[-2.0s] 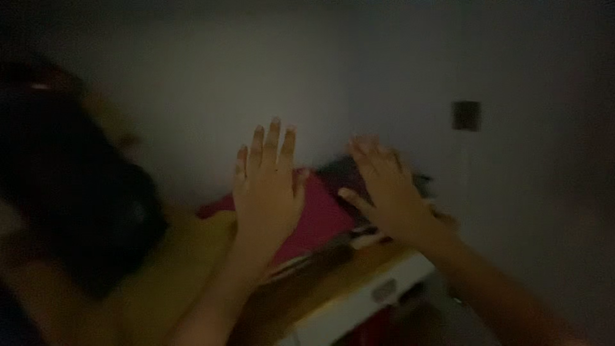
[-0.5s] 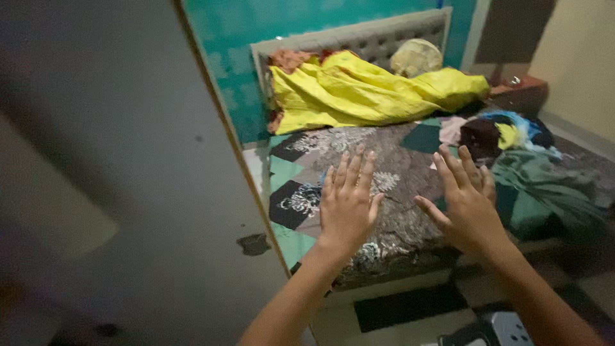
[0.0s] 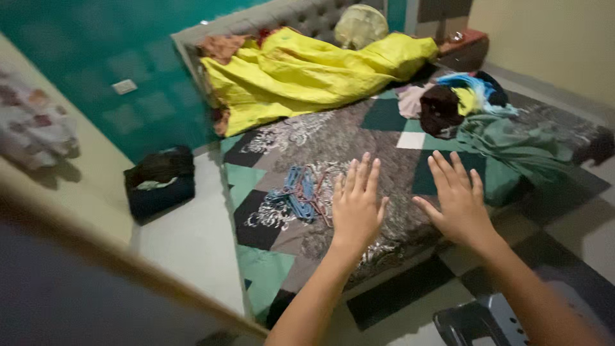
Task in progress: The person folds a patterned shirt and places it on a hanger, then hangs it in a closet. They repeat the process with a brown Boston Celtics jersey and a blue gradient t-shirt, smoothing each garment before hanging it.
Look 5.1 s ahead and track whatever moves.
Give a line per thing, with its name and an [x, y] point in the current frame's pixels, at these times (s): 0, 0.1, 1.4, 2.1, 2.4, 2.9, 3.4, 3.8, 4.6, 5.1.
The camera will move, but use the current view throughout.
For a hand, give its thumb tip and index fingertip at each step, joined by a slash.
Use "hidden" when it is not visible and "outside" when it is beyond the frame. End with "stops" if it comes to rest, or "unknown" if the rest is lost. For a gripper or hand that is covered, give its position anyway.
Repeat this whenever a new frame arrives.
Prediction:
brown Boston Celtics jersey: [439, 109] [439, 109] [439, 109] [439, 109] [439, 109] [460, 108] [461, 95] [434, 72] [408, 62] [396, 78]
left hand: [386, 199]/[375, 160] [391, 189]/[380, 152] [431, 150]/[425, 127] [422, 155]/[416, 133] [418, 158]/[413, 139] [411, 160]/[404, 144] [413, 162]/[406, 147] [415, 162]/[408, 146] [385, 148]/[385, 139] [357, 130]/[359, 128]
right hand: [417, 202]/[434, 160] [426, 194]/[442, 154] [479, 178]/[490, 149] [467, 173]/[475, 151] [468, 171]/[470, 157] [482, 165]/[483, 155] [468, 166]/[472, 158] [459, 141]/[456, 138] [435, 100]/[429, 96] [428, 147]/[427, 128]

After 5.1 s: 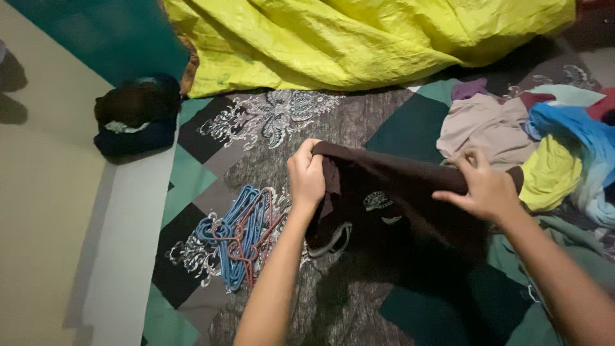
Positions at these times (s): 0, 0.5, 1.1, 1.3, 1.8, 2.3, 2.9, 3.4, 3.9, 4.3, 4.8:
brown Boston Celtics jersey: [404, 197] [347, 236] [347, 222] [361, 217] [405, 221] [424, 255] [381, 306] [376, 266] [353, 232] [340, 219] [344, 213]
left hand: [319, 151]/[325, 147] [366, 172]/[360, 143] [356, 223]/[337, 183] [369, 235]/[350, 206] [326, 216]/[316, 204] [286, 224]/[293, 219] [280, 221]/[280, 220] [317, 187]/[309, 184] [315, 151]/[309, 143] [298, 260]/[281, 254] [300, 282]/[302, 276]
right hand: [436, 200]/[452, 161] [366, 223]/[395, 173] [372, 174]/[362, 165] [387, 161]/[380, 152] [493, 126]/[518, 122] [578, 167]/[574, 172] [549, 194]/[543, 200] [502, 196]/[521, 195] [500, 201]/[515, 200] [476, 263]/[492, 262] [469, 298]/[477, 286]

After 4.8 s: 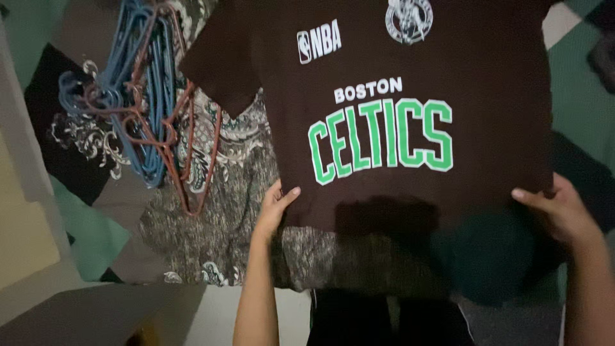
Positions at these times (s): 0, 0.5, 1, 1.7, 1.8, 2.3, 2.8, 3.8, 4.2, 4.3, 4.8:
brown Boston Celtics jersey: [399, 101] [409, 96] [406, 90] [386, 90] [383, 87] [381, 86] [387, 100] [374, 103] [393, 104] [396, 104] [413, 91]
left hand: [298, 189]/[298, 178] [282, 188]/[289, 178] [273, 203]/[272, 181] [259, 203]/[260, 201] [255, 202]/[255, 198] [258, 213]/[254, 215] [272, 222]/[251, 211] [314, 224]/[321, 212] [338, 225]/[334, 216] [332, 229]/[333, 218] [335, 213]/[341, 208]
right hand: [512, 190]/[522, 174] [576, 155]/[578, 164] [565, 158]/[572, 162] [537, 154]/[552, 163] [541, 152]/[555, 159] [538, 173]/[560, 178] [544, 197]/[568, 202] [418, 239]/[413, 202] [370, 212]/[366, 199] [397, 210]/[392, 200] [458, 205]/[452, 188]

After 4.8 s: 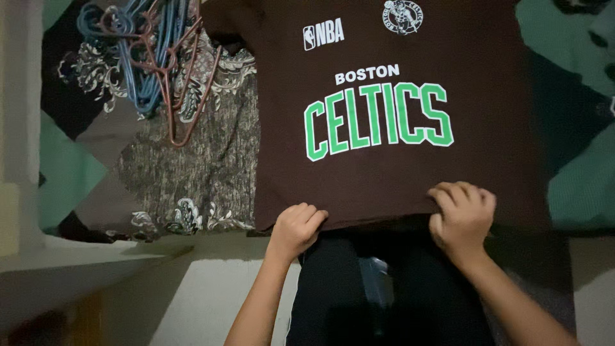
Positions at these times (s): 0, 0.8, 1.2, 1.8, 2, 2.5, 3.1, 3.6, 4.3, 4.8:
brown Boston Celtics jersey: [389, 96] [401, 86] [394, 92] [363, 174] [383, 191] [397, 207] [394, 204] [389, 226] [379, 230] [379, 230]
left hand: [317, 220]/[323, 215] [273, 212]/[277, 211] [263, 225]/[264, 225] [327, 136]/[318, 106] [312, 114]/[301, 83] [281, 70]/[265, 46] [223, 88]/[215, 87] [304, 78]/[284, 61] [330, 131]/[311, 106] [247, 211]/[229, 205]
right hand: [439, 208]/[433, 191] [535, 209]/[527, 199] [528, 236]/[525, 216] [362, 169]/[363, 125] [436, 139]/[448, 92] [548, 97]/[584, 63] [597, 77]/outside [484, 74]/[517, 51] [374, 137]/[409, 98] [434, 181]/[474, 155]

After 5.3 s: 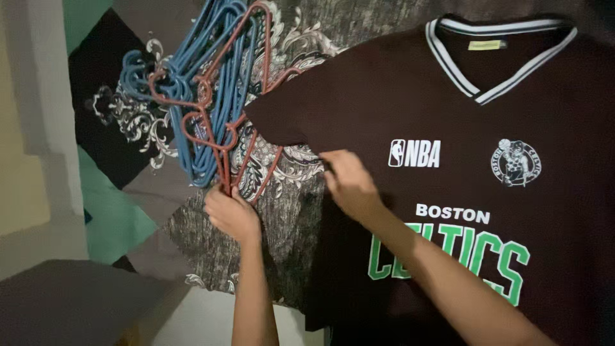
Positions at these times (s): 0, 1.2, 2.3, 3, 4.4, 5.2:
brown Boston Celtics jersey: [456, 192] [456, 192] [390, 256] [398, 275] [394, 245] [411, 238]
red plastic hanger: [248, 149] [309, 169] [441, 91] [365, 113] [366, 94] [381, 86]
left hand: [235, 188]/[221, 188] [251, 197]/[247, 191] [308, 102]/[279, 102] [316, 91]/[285, 84] [299, 70]/[290, 63] [307, 54]/[292, 51]
right hand: [326, 172]/[325, 154] [384, 138]/[402, 80] [519, 59]/[522, 54] [362, 81]/[367, 70] [439, 94]/[449, 81] [451, 93]/[470, 68]

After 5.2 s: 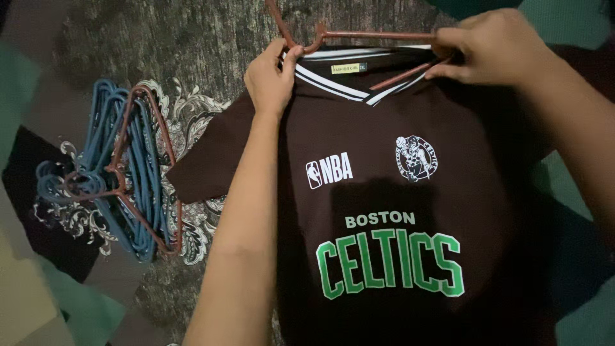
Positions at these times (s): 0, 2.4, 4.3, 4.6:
brown Boston Celtics jersey: [389, 202] [392, 202] [367, 189] [367, 189]
red plastic hanger: [332, 46] [416, 37] [367, 31] [367, 31]
left hand: [300, 45]/[291, 46] [286, 55]/[273, 44] [285, 134]/[267, 111] [300, 109]/[278, 82]
right hand: [434, 75]/[449, 51] [562, 75]/[593, 57] [420, 131]/[469, 93] [407, 122]/[443, 85]

